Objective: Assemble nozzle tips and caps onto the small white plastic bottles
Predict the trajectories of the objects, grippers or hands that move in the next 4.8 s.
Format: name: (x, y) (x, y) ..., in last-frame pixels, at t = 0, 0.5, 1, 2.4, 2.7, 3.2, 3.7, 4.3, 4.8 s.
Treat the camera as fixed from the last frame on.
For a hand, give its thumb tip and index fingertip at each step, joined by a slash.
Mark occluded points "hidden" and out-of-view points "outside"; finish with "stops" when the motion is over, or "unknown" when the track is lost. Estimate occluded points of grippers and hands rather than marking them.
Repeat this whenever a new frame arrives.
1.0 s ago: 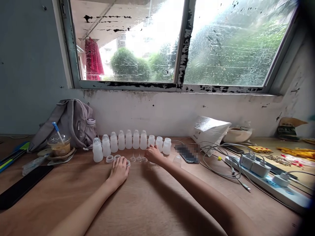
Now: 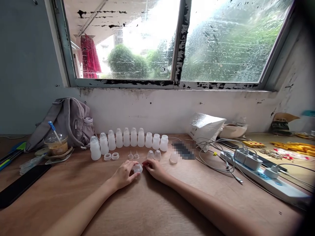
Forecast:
white plastic screw ring: (138, 168) (137, 170) (137, 172) (144, 168) (142, 173) (141, 171) (140, 174) stops
left hand: (138, 174)/(140, 164) (140, 175)/(139, 167) (137, 166)/(139, 169) (145, 173)/(143, 168) (139, 174)/(141, 169) (137, 173)/(138, 169) (136, 172)/(138, 170) (135, 171)/(137, 172) (136, 174)/(139, 176)
right hand: (147, 166)/(142, 166) (146, 168)/(141, 167) (144, 173)/(140, 169) (146, 168)/(144, 165) (144, 174)/(140, 167) (143, 176)/(138, 167) (145, 166)/(142, 164) (145, 166)/(142, 165) (151, 136)/(150, 132)

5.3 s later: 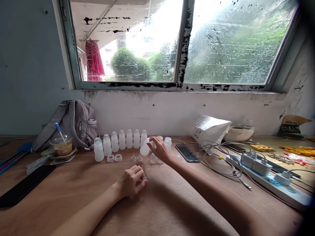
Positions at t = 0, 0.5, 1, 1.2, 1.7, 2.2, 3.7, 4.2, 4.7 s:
white plastic screw ring: (144, 179) (141, 178) (141, 177) (141, 172) (131, 157) (134, 160) (134, 162) (136, 159) (141, 164)
clear nozzle tip: hidden hidden (140, 175) (139, 171) (127, 157) (131, 158) (131, 160) (133, 155) (140, 158)
small white plastic bottle: (145, 148) (151, 163) (149, 162) (152, 162) (144, 167) (145, 167) (145, 168) (144, 168) (141, 178)
left hand: (145, 181)/(142, 181) (143, 179)/(143, 177) (144, 178)/(142, 168) (144, 175)/(141, 163) (132, 159)/(128, 153) (137, 161)/(137, 156) (136, 162)/(137, 158) (136, 161)/(137, 157) (143, 170)/(141, 160)
right hand: (149, 144)/(148, 142) (152, 156)/(152, 152) (148, 169)/(149, 161) (150, 167)/(150, 159) (143, 177)/(142, 169) (143, 176)/(142, 163) (144, 177)/(142, 164) (142, 176)/(142, 167) unknown

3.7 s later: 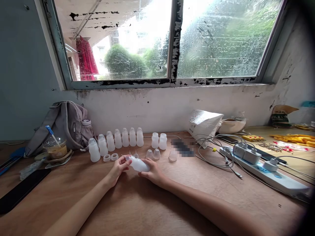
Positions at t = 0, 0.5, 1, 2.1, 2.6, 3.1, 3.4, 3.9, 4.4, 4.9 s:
white plastic screw ring: (129, 160) (131, 157) (135, 162) (140, 162) (139, 164) (139, 164) (138, 164) (138, 165) (139, 164) (141, 157)
clear nozzle tip: (127, 158) (128, 153) (135, 156) (142, 158) (141, 160) (142, 160) (140, 160) (141, 159) (141, 159) (144, 153)
small white plastic bottle: (140, 165) (139, 166) (135, 175) (133, 183) (130, 185) (127, 182) (127, 182) (128, 182) (129, 181) (135, 170)
left hand: (131, 160)/(132, 156) (131, 159)/(132, 155) (137, 167)/(135, 158) (136, 185)/(142, 179) (130, 184)/(141, 184) (126, 182)/(137, 185) (126, 182)/(138, 183) (128, 182)/(138, 181) (129, 183)/(139, 182) (138, 170)/(140, 167)

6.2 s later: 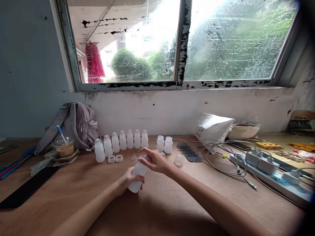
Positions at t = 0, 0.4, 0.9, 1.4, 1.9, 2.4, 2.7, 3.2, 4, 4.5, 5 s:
white plastic screw ring: (143, 161) (143, 167) (145, 167) (141, 160) (145, 163) (148, 164) (149, 163) (149, 163) (146, 142) (152, 136) (152, 135)
clear nozzle tip: hidden hidden hidden (143, 155) (148, 157) (151, 160) (152, 159) (152, 159) (147, 138) (153, 133) (152, 132)
small white plastic bottle: (138, 176) (137, 184) (139, 184) (137, 174) (140, 175) (141, 174) (141, 174) (141, 175) (143, 152) (152, 142) (151, 142)
clear dome cap: (162, 155) (162, 155) (162, 155) (162, 155) (156, 148) (156, 153) (152, 159) (151, 161) (147, 138) (153, 134) (152, 133)
left hand: (143, 178)/(145, 174) (140, 183)/(146, 181) (147, 187)/(146, 180) (145, 175)/(142, 172) (146, 175)/(144, 172) (145, 172)/(144, 168) (144, 172)/(144, 168) (145, 173)/(144, 169) (141, 166)/(137, 156) (137, 173)/(138, 163) (135, 172)/(135, 162)
right hand: (139, 160)/(139, 156) (138, 162)/(143, 168) (142, 164)/(143, 167) unknown

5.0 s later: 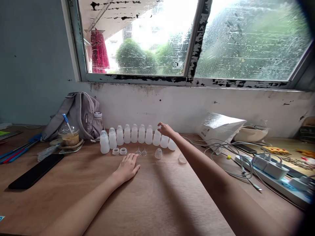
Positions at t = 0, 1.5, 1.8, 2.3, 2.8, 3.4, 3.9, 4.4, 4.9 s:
white plastic screw ring: (123, 151) (131, 156) (132, 157) (136, 155) (141, 162) (140, 164) (139, 161) (143, 161) (142, 161)
clear nozzle tip: (144, 152) (144, 154) (139, 160) (139, 166) (141, 164) (140, 166) (139, 163) (143, 161) (142, 162)
left hand: (140, 165)/(140, 156) (133, 158)/(132, 157) (135, 157)/(133, 156) (137, 157)/(137, 153) (142, 167)/(144, 162) (139, 160)/(140, 162) (139, 156)/(140, 158) (141, 164)/(141, 160) (139, 163)/(141, 160)
right hand: (158, 130)/(158, 126) (146, 156)/(141, 152) (142, 161)/(139, 156) (147, 160)/(141, 154) (146, 159)/(141, 155) (146, 160)/(141, 156) (143, 162)/(141, 159) stops

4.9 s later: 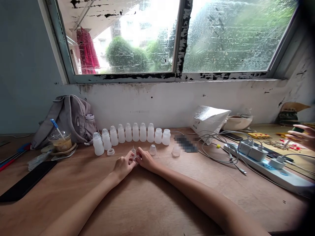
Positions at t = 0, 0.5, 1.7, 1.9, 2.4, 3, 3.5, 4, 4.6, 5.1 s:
white plastic screw ring: (136, 159) (136, 157) (136, 156) (137, 157) (138, 158) (141, 161) (143, 160) (141, 165) stops
small white plastic bottle: (158, 136) (158, 136) (158, 136) (158, 136) (160, 140) (163, 155) (154, 162) (153, 166) (153, 165) (154, 163)
left hand: (133, 161)/(135, 158) (134, 162)/(136, 159) (132, 158)/(135, 154) (133, 158)/(136, 154) (134, 160)/(137, 155) (137, 162)/(140, 155) (140, 160)/(142, 158) (139, 158)/(138, 167) (138, 157)/(137, 171) (140, 160)/(139, 167)
right hand: (138, 158)/(137, 156) (139, 159)/(137, 156) (157, 133)/(156, 129) (160, 132)/(160, 130) (162, 136)/(162, 135) (161, 152)/(162, 142) (154, 168)/(152, 153) (157, 172)/(150, 157) (157, 170)/(149, 156) (158, 168)/(150, 156)

